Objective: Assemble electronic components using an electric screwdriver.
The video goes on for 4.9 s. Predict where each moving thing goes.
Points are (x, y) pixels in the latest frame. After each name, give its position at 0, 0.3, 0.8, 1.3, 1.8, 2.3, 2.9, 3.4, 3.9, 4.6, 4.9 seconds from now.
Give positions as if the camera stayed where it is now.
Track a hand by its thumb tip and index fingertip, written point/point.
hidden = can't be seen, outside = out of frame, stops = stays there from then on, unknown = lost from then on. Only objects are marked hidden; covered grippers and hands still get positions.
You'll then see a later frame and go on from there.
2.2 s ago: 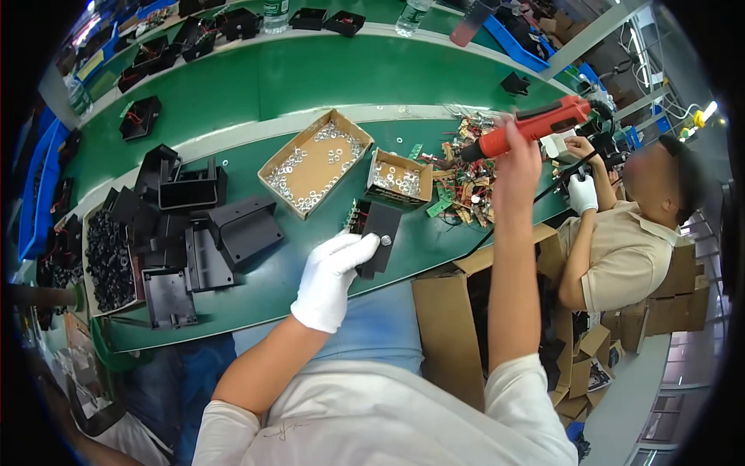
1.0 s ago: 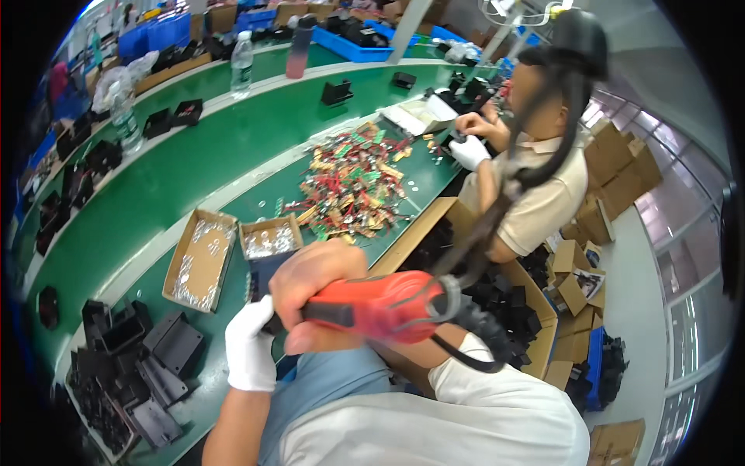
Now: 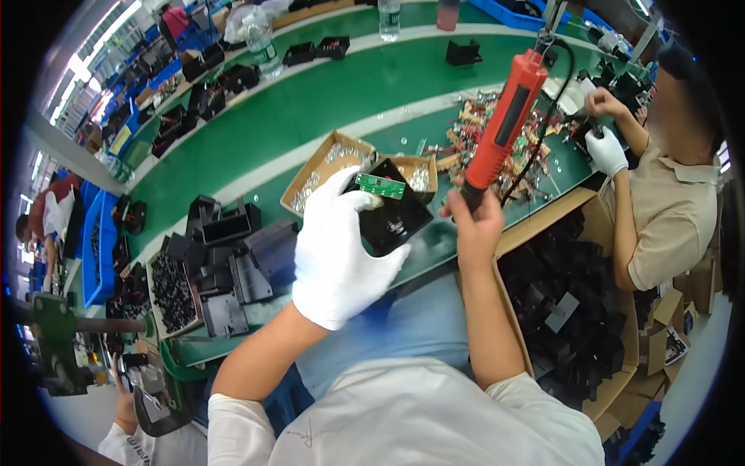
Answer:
red electric screwdriver: (508, 120) (512, 121) (504, 126) (500, 123) (491, 82) stops
black plastic housing: (393, 210) (317, 93) (151, 245) stops
black plastic housing: (462, 52) (462, 52) (462, 52) (444, 42) (397, 227) (414, 269) (350, 267) (381, 277) (380, 279) (369, 278) (381, 285)
small circuit board with wired jack: hidden hidden hidden hidden hidden hidden hidden hidden (483, 143) (443, 158) (407, 301)
left hand: (390, 240)/(369, 203) (318, 120)/(296, 108) (366, 69)/(348, 63) (403, 63)/(403, 57) (364, 259)/(361, 225) (398, 280)/(392, 257) (366, 268)/(374, 249) (373, 279)/(384, 259) (373, 274)/(384, 253) (362, 267)/(368, 249) (374, 271)/(373, 251)
right hand: (452, 194)/(456, 184) (458, 200)/(461, 195) (450, 212)/(460, 202) (450, 213)/(470, 196) (401, 249)/(417, 202) (426, 272)/(436, 256) (442, 248)/(440, 206) (484, 139)/(487, 129) (466, 124)/(478, 114) (459, 151)/(466, 131) (431, 291)/(408, 284)

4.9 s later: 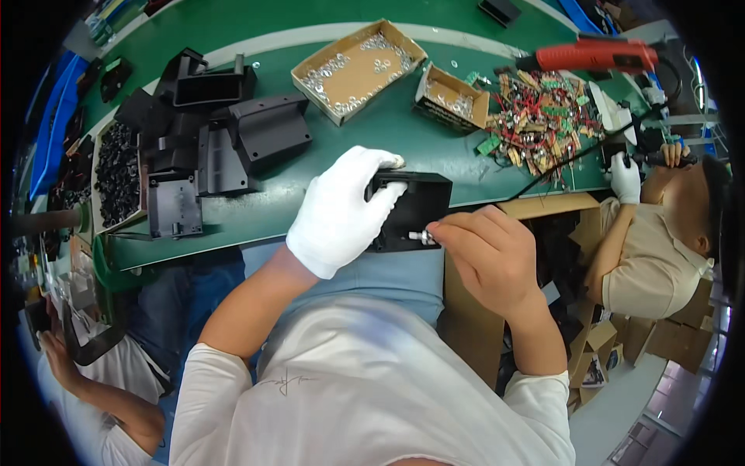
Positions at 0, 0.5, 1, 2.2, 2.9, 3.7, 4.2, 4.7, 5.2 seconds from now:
black plastic housing: (410, 211) (421, 212) (400, 199) (410, 197) (387, 148) (417, 154) (387, 148) (390, 132) (414, 150)
small circuit board with wired jack: (424, 238) (416, 222) (408, 206) (418, 166) (367, 118) (390, 119) (368, 117) (377, 118) (386, 119)
small metal washer: hidden hidden hidden hidden hidden (431, 170) (392, 155) (414, 159) (437, 165)
left hand: (387, 189)/(394, 165) (393, 209)/(404, 186) (383, 180)/(387, 161) (405, 238)/(414, 219) (389, 196)/(385, 180) (414, 180)/(417, 178) (372, 168)/(386, 155) (381, 145)/(396, 139) (416, 171)/(418, 173)
right hand: (453, 235)/(433, 218) (422, 240)/(417, 235) (433, 231)/(443, 201) (420, 246)/(414, 254) (462, 90)/(463, 86) (449, 174)/(450, 172) (383, 72)/(390, 70) (457, 92)/(454, 79) (449, 170)/(458, 159)

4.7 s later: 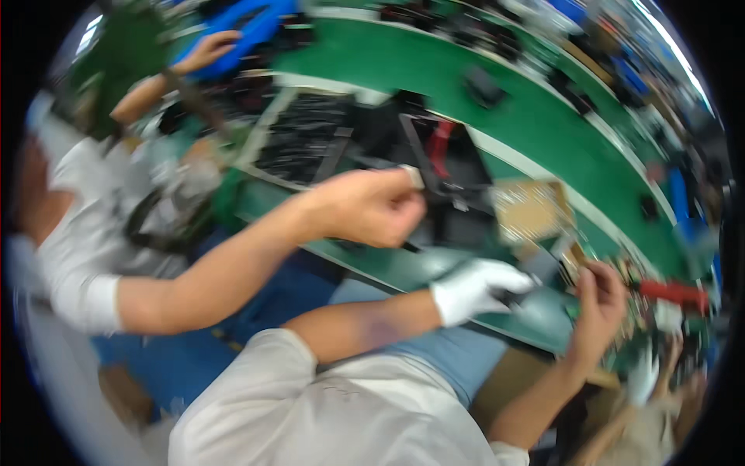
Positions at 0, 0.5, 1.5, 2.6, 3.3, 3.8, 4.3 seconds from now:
black plastic housing: (530, 274) (538, 296) (542, 294) (544, 298) (537, 288) (529, 276) (501, 286)
black housing with red wires: hidden (481, 185) (582, 141) hidden (580, 130) stops
small circuit board with wired jack: (529, 260) (535, 265) (541, 262) (542, 271) hidden hidden hidden
small metal washer: (534, 302) (545, 315) (541, 308) (537, 322) hidden hidden (503, 291)
left hand: (520, 280)/(529, 280) (532, 312)/(530, 313) (528, 310)/(532, 313) (524, 324)/(525, 324) (521, 328)/(529, 312) (501, 290)/(518, 285) (487, 296)/(500, 295)
right hand: (585, 273)/(588, 262) (551, 323)/(560, 318) (585, 161)/(591, 148) (584, 124)/(586, 84) unknown

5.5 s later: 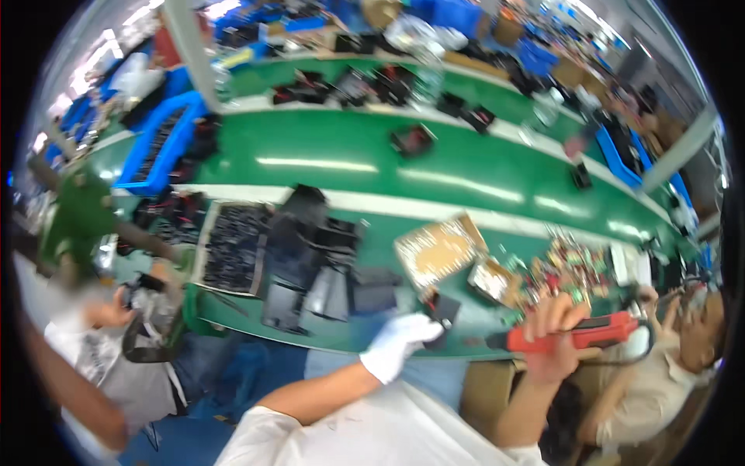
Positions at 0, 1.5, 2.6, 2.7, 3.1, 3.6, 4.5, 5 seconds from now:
red electric screwdriver: (567, 334) (550, 366) (619, 308) stops
black plastic housing: (439, 317) (465, 312) (445, 204) (433, 170) (364, 160) (263, 155) stops
black plastic housing: (581, 176) (581, 176) (581, 176) (581, 176) (581, 176) (539, 158) (475, 330) (468, 348)
small circuit board with wired jack: hidden (459, 290) (494, 180) (453, 150) (461, 143) (471, 135) (471, 135) hidden
left hand: (431, 337)/(437, 331) (451, 342)/(452, 336) (416, 224)/(411, 206) (416, 187)/(404, 169) (404, 166)/(397, 155) (509, 150)/(491, 146) (408, 312)/(426, 286) (419, 351)/(436, 337)
right hand: (562, 334)/(568, 315) (487, 399)/(494, 381) (559, 416)/(598, 378) outside/(618, 432) outside/(616, 462) (565, 392)/(550, 375) (427, 354)/(433, 316) (451, 360)/(461, 353)

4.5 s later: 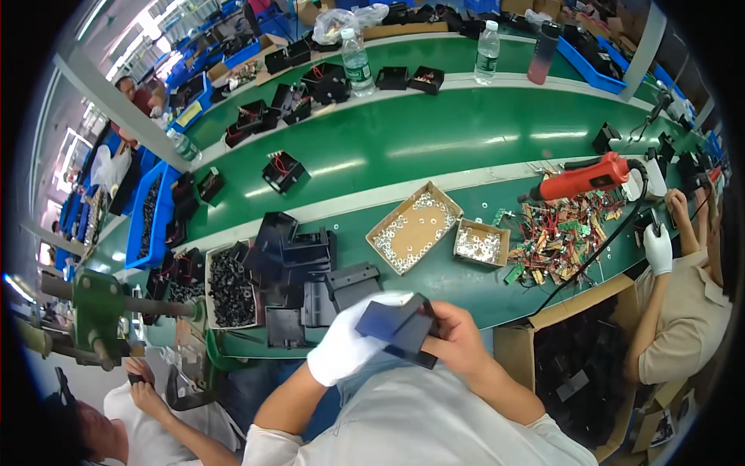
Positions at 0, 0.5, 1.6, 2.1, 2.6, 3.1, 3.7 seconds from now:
black plastic housing: (399, 330) (442, 331) (444, 324) (430, 327) (418, 309) (397, 309) (425, 304)
small circuit board with wired jack: hidden hidden hidden (526, 216) (522, 310) (443, 322) hidden
left hand: (379, 308)/(384, 279) (413, 339)/(423, 321) (425, 314)/(434, 310) (429, 315)/(436, 312) (422, 323)/(427, 295) (408, 313)/(414, 279) (425, 307)/(440, 277)
right hand: (413, 343)/(410, 303) (450, 338)/(458, 329) (503, 223)/(498, 209) (524, 195)/(530, 183) (511, 258)/(505, 236) (464, 326)/(451, 317) (453, 320)/(445, 310)

